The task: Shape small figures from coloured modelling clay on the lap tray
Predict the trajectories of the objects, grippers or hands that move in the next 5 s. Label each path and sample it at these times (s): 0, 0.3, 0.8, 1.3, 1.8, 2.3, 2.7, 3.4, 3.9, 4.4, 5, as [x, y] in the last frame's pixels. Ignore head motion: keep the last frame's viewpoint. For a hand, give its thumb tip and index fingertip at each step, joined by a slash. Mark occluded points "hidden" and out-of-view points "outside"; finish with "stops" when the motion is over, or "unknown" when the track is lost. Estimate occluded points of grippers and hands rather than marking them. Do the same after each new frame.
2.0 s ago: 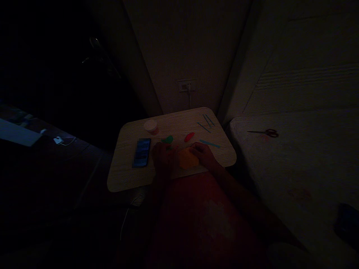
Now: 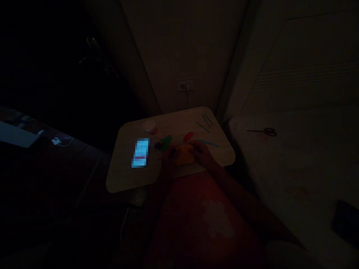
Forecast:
right hand: [188, 149]/[188, 148] [188, 150]/[189, 152] [187, 152]/[188, 152] [187, 152]/[187, 152] [187, 153]/[186, 153] [189, 147]/[189, 149] [191, 146]/[191, 150] [188, 151]/[188, 155] [186, 152]/[187, 156] [185, 152]/[185, 155] [186, 150]/[185, 153]

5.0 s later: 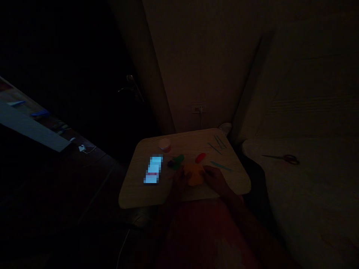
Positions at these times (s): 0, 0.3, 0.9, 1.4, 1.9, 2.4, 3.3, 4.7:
left hand: [192, 172]/[190, 169] [192, 172]/[191, 168] [191, 172]/[190, 168] [192, 170]/[190, 170] [191, 169]/[189, 165] [189, 168]/[187, 165] [200, 175]/[199, 175] [188, 168]/[189, 169]

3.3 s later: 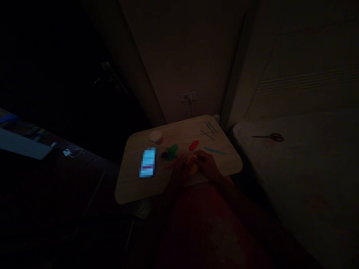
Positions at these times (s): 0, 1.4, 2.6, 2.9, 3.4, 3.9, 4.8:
left hand: [194, 162]/[193, 163] [182, 157]/[184, 158] [188, 161]/[187, 158] [190, 162]/[189, 161] [194, 164]/[193, 161] [194, 164]/[193, 167] [191, 163]/[188, 161]
right hand: [192, 158]/[193, 160] [195, 156]/[194, 163] [189, 163]/[190, 160] [192, 160]/[192, 160] [192, 160]/[193, 159] [188, 166]/[190, 165] [187, 170]/[185, 167]

